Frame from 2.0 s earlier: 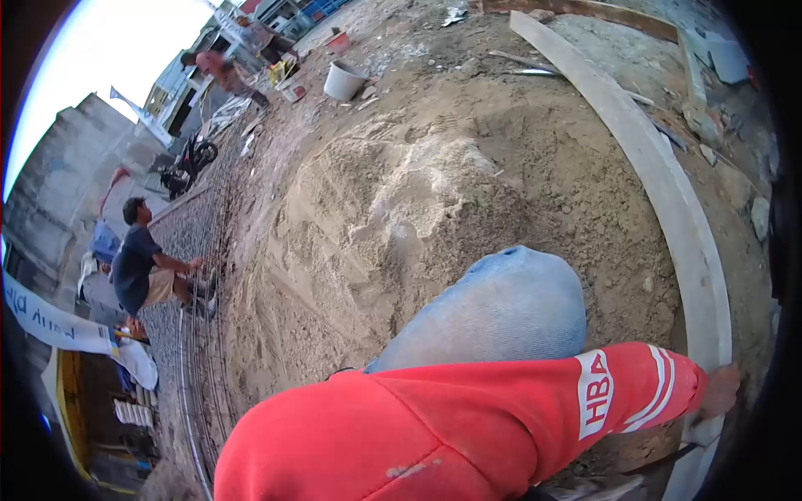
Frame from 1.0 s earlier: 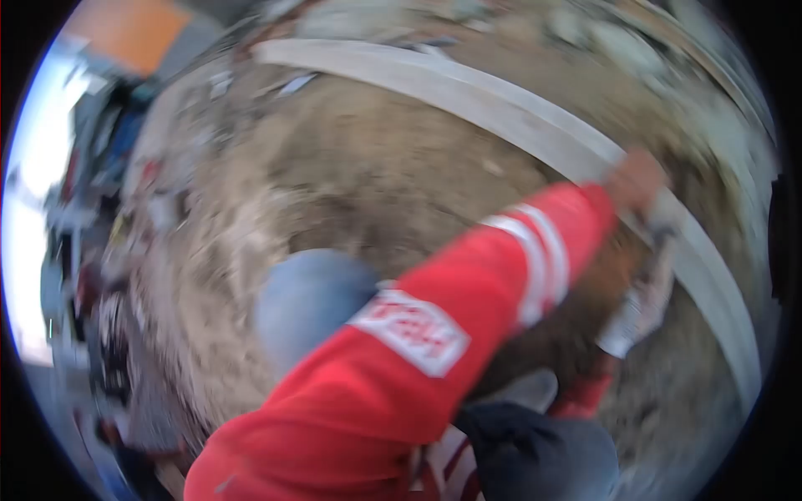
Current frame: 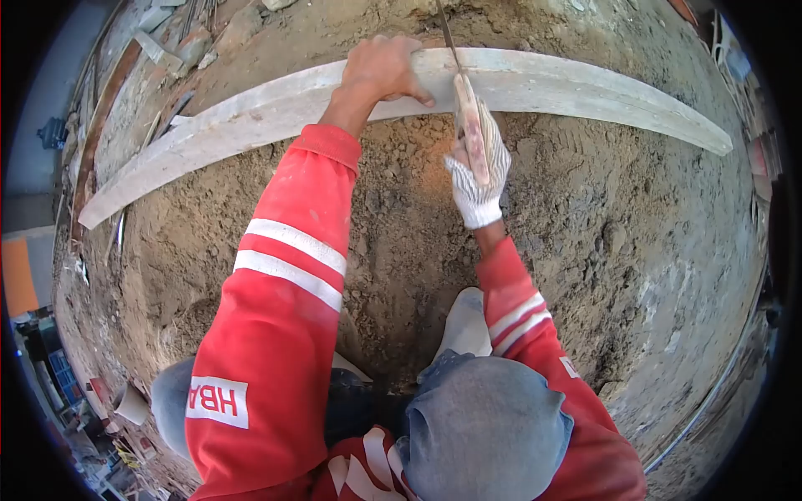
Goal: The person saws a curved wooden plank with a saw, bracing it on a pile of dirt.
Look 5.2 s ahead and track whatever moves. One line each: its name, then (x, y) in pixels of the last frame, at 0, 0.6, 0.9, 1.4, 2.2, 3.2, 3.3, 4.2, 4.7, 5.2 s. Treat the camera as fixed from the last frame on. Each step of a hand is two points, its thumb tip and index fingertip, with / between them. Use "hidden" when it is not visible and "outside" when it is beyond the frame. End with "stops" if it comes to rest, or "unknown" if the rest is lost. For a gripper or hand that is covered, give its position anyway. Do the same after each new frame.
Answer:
hand saw with wooden handle: (461, 81) (464, 95) (473, 161) (479, 207) (456, 61) (459, 99) (459, 60) (471, 180) (480, 200) (475, 176)
long pale wooden plank: (336, 90) (332, 87) (323, 83) (323, 83) (327, 86) (309, 97) (312, 95) (311, 98) (324, 92) (321, 90)
left hand: (426, 105)/(416, 52) (422, 102)/(413, 48) (422, 95)/(414, 48) (421, 97)/(410, 50) (424, 95)/(414, 44) (429, 103)/(412, 67) (429, 106)/(411, 69) (426, 100)/(409, 62) (426, 98)/(416, 52) (419, 93)/(410, 51)
right hand: (464, 140)/(469, 113) (456, 168)/(481, 123) (478, 235)/(487, 195) (472, 290)/(490, 243) (455, 138)/(471, 99) (476, 168)/(488, 130) (480, 128)/(479, 102) (465, 252)/(484, 211) (484, 265)/(495, 234) (476, 248)/(486, 209)

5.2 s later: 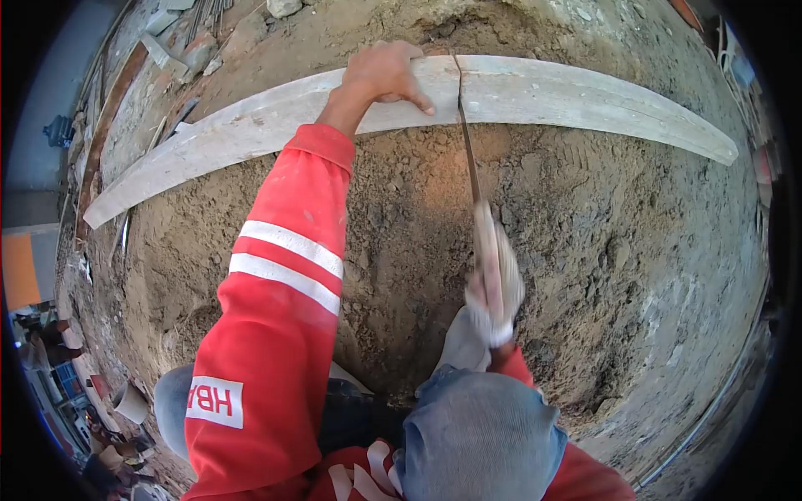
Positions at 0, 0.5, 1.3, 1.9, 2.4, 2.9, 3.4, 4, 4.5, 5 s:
hand saw with wooden handle: (476, 194) (468, 123) (477, 209) (474, 164) (476, 226) (476, 231) (474, 194) (478, 213) (473, 165) (469, 128)
right hand: (476, 268)/(487, 228) (460, 207)/(484, 156) (468, 276)/(487, 231) (470, 233)/(488, 191) (466, 292)/(486, 245) (467, 306)/(485, 269) (467, 273)/(481, 236) (467, 296)/(487, 254) (471, 241)/(483, 205) (463, 209)/(483, 163)

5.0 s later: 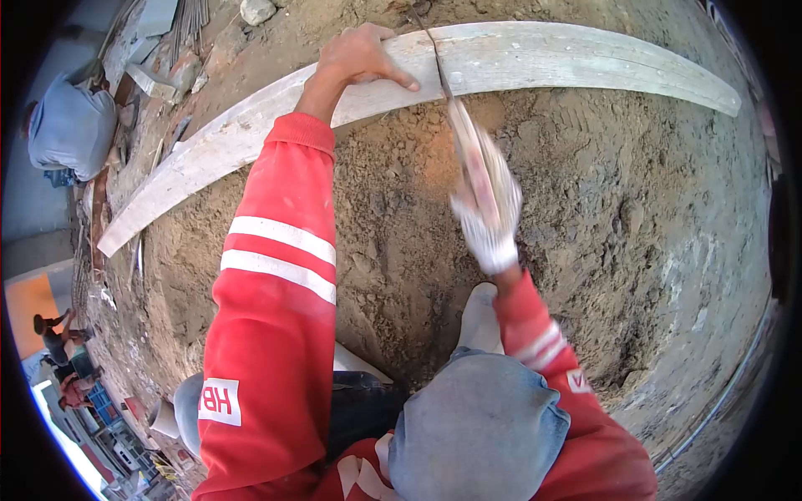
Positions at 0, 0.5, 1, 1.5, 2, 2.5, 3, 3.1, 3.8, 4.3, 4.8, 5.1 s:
hand saw with wooden handle: (451, 103) (443, 70) (441, 62) (439, 60) (479, 186) (445, 84) (437, 52) (452, 101) (468, 172) (454, 114) (443, 81) (467, 180)
right hand: (459, 188)/(471, 137) (445, 144)/(460, 82) (450, 128)/(459, 87) (438, 129)/(449, 84) (481, 277)/(493, 233) (456, 168)/(467, 115) (445, 109)/(457, 71) (457, 190)/(469, 145) (474, 257)/(488, 211) (459, 204)/(475, 150) (453, 154)/(461, 98) (474, 254)/(479, 205)

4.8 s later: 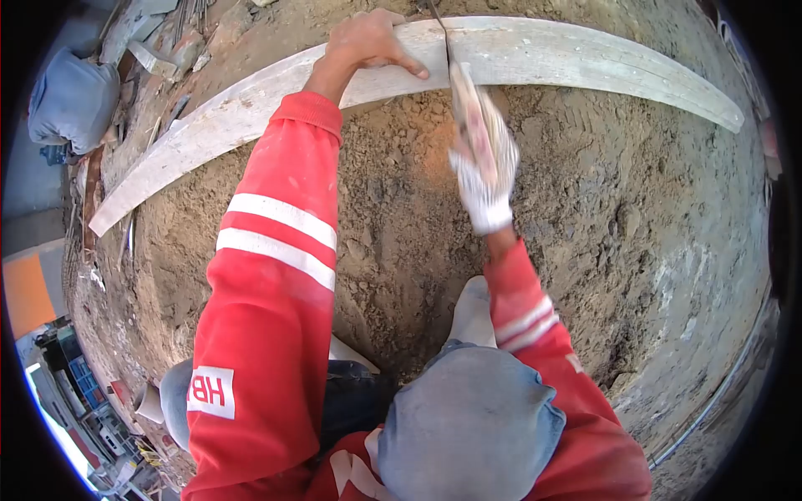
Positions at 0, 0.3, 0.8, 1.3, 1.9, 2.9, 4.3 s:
hand saw with wooden handle: (454, 69) (470, 170) (479, 191) (474, 159) (478, 181) (454, 75) (447, 44)
long pale wooden plank: (303, 75) (310, 73) (304, 73) (301, 75) (302, 72) (305, 76) (294, 90)
left hand: (418, 76)/(404, 32) (417, 72)/(400, 30) (422, 72)/(399, 30) (421, 70)/(412, 35) (421, 70)/(414, 31) (423, 74)/(396, 29) (425, 87)/(393, 54)
right hand: (458, 142)/(471, 87) (472, 245)/(481, 196) (480, 260)/(494, 224) (474, 245)/(486, 196) (481, 257)/(497, 213) (460, 146)/(474, 111) (460, 123)/(469, 84)

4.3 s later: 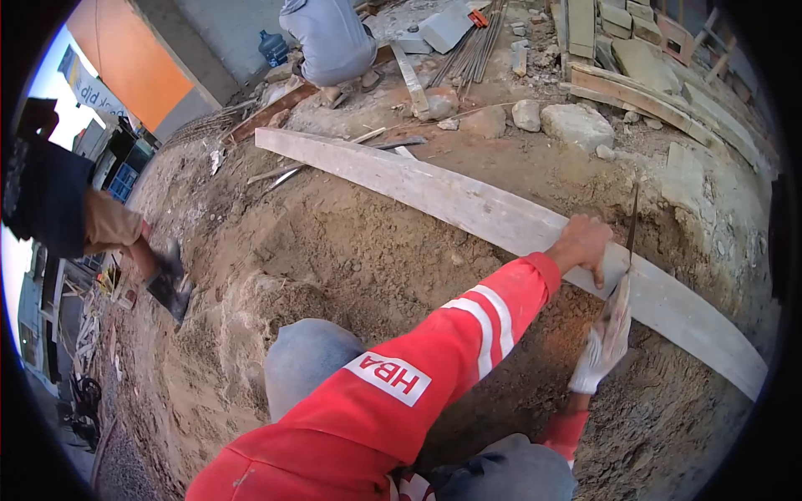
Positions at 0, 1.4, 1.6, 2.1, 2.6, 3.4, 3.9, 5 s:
hand saw with wooden handle: (627, 273) (580, 375) (624, 283) (615, 302) (591, 345) (625, 280) (617, 290) (625, 285)
long pale wooden plank: (520, 225) (513, 224) (504, 219) (491, 215) (490, 210) (496, 214) (536, 232) (540, 238)
left hand: (594, 290)/(590, 253) (593, 290)/(596, 257) (592, 291)/(596, 257) (594, 290)/(595, 257) (594, 291)/(597, 256) (593, 287)/(596, 255) (592, 284)/(605, 247) (593, 287)/(606, 242)
right hand: (599, 328)/(621, 307) (570, 383)/(599, 360) (598, 343)/(620, 324) (598, 333)/(622, 317) (584, 335)/(608, 316) (605, 331)/(624, 315) (574, 370)/(583, 349) (589, 336)/(617, 312)

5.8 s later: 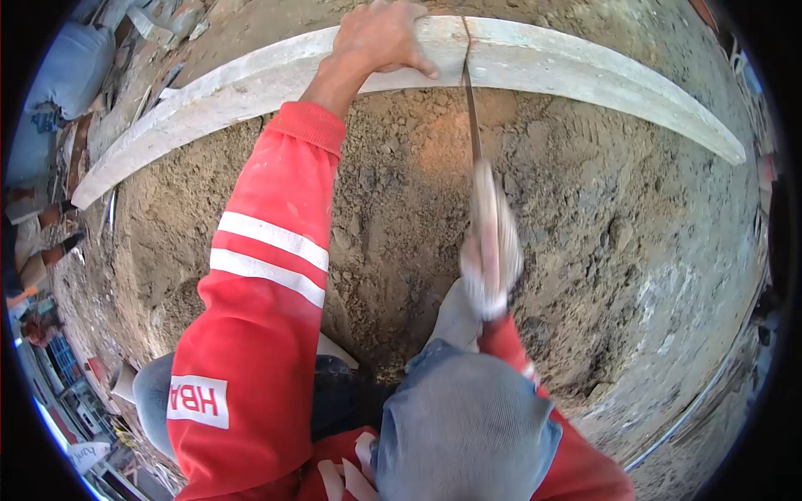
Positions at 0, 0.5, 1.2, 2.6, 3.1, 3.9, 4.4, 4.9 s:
hand saw with wooden handle: (477, 153) (473, 46) (481, 82) (481, 154) (464, 91) (472, 154) (489, 194) (496, 198)
long pale wooden plank: (313, 65) (318, 57) (304, 52) (318, 45) stops
left hand: (433, 70)/(417, 18) (431, 74)/(419, 19) (430, 64)/(417, 22) (429, 52)/(412, 20) (430, 66)/(419, 9) (432, 64)/(416, 18) stops
right hand: (469, 239)/(485, 194) (462, 119)/(486, 71) (478, 182)/(498, 123) (478, 242)/(502, 193) (478, 170)/(482, 108) (477, 222)/(492, 169) (480, 248)/(501, 203) (487, 269)/(512, 224)

